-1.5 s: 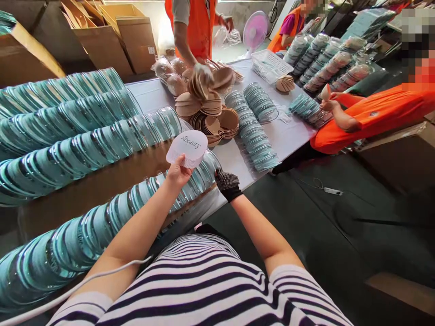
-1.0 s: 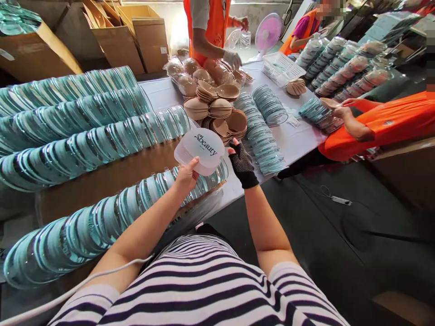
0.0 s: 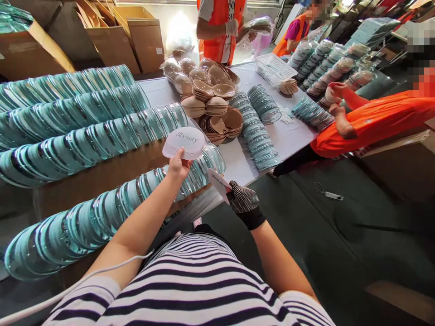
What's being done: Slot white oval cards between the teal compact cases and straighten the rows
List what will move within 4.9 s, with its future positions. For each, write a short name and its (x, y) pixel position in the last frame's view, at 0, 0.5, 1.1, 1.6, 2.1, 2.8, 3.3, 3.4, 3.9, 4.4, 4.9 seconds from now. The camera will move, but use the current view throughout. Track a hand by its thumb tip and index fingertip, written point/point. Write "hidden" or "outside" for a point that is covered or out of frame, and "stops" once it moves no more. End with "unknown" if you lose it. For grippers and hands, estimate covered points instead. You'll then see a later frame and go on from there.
stack of white oval cards: (184, 143) (185, 143) (187, 145) (178, 153) (169, 150) (171, 151) (171, 151) (172, 151) (173, 154) (143, 152) (149, 155)
white oval card: (220, 185) (209, 171) hidden hidden hidden hidden hidden hidden hidden hidden hidden
white oval card: hidden hidden hidden (193, 151) (211, 192) (194, 177) hidden hidden hidden hidden hidden
white oval card: hidden hidden hidden hidden hidden hidden hidden hidden hidden (198, 163) (184, 188)
left hand: (184, 148)/(181, 143) (185, 148)/(180, 142) (187, 149)/(182, 143) (188, 158)/(182, 150) (169, 154)/(167, 148) (170, 156)/(166, 149) (171, 157)/(167, 150) (171, 157)/(167, 150) (173, 160)/(168, 152) (145, 160)/(141, 153) (150, 159)/(146, 153)
right hand: (227, 187)/(228, 187) (214, 176)/(218, 174) (208, 180)/(204, 178) (209, 148)/(210, 136) (219, 196)/(220, 192) (198, 181)/(200, 182) (195, 182)/(196, 184) (195, 185)/(195, 186) (199, 155)/(199, 150) (203, 174)/(205, 170) (187, 198)/(192, 193)

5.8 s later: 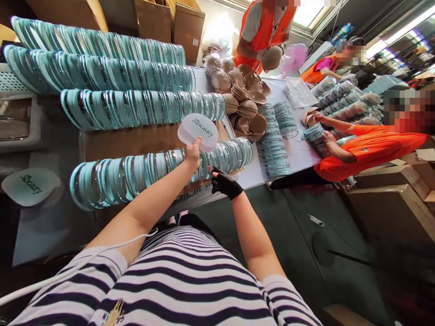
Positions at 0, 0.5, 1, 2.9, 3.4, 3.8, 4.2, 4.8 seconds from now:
stack of white oval cards: (198, 132) (182, 143) (174, 129) (155, 134) (156, 135) stops
white oval card: hidden (199, 140) (215, 174) hidden hidden hidden hidden hidden
white oval card: hidden hidden hidden hidden (193, 194) (186, 173) hidden hidden
left hand: (200, 138)/(196, 131) (196, 148)/(190, 141) (177, 134)/(172, 127) (157, 140)/(154, 133) (159, 140)/(154, 133) (160, 140)/(154, 133) (160, 142)/(155, 134) (160, 143)/(157, 137)
right hand: (212, 175)/(206, 173) (211, 143)/(210, 133) (224, 177)/(224, 175) unknown

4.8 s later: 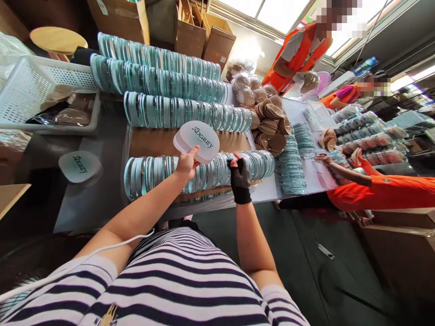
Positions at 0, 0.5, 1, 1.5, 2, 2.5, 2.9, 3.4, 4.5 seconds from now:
stack of white oval cards: (196, 141) (187, 147) (184, 142) (183, 144) (184, 143) (173, 154) (163, 140) (156, 140) (164, 142)
white oval card: hidden (213, 151) (201, 183) (197, 174) hidden hidden hidden hidden hidden
white oval card: hidden hidden hidden hidden hidden (200, 154) (187, 194) (182, 175) hidden
left hand: (200, 146)/(196, 140) (197, 154)/(196, 150) (186, 146)/(184, 141) (185, 147)/(183, 143) (187, 147)/(185, 144) (186, 159)/(184, 156) (164, 143)/(160, 138) (156, 143)/(154, 141) (167, 147)/(166, 145)
right hand: (230, 161)/(227, 158) (217, 166)/(214, 167) (202, 198)/(205, 194) (198, 182)/(198, 184) (203, 172)/(201, 174) (206, 167)/(204, 165) (190, 201)/(192, 193) (187, 184)/(189, 185) unknown

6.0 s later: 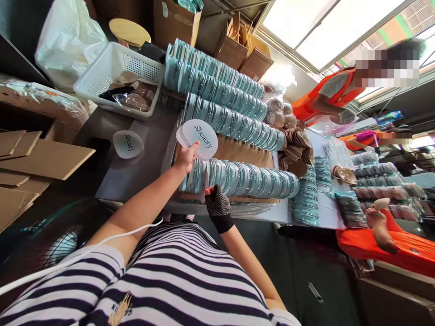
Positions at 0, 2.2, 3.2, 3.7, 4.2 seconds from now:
stack of white oval cards: (197, 139) (125, 144) stops
left hand: (200, 141)/(197, 137) (133, 148)/(104, 139) unknown
right hand: (207, 187)/(208, 190) (220, 209)/(218, 202) unknown

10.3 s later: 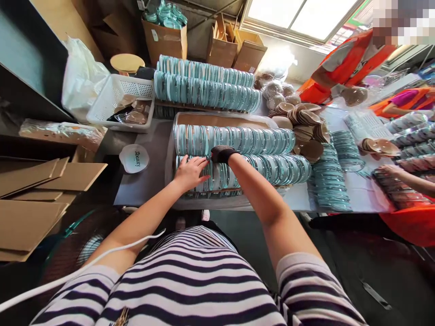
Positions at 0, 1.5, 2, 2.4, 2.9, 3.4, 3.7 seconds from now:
left hand: (209, 175)/(210, 162) (225, 180)/(226, 162) (226, 178)/(227, 161) (237, 179)/(237, 162) stops
right hand: (213, 157)/(215, 158) (232, 172)/(232, 173) (237, 180)/(234, 177) (239, 158)/(238, 156) (246, 162)/(244, 160) unknown

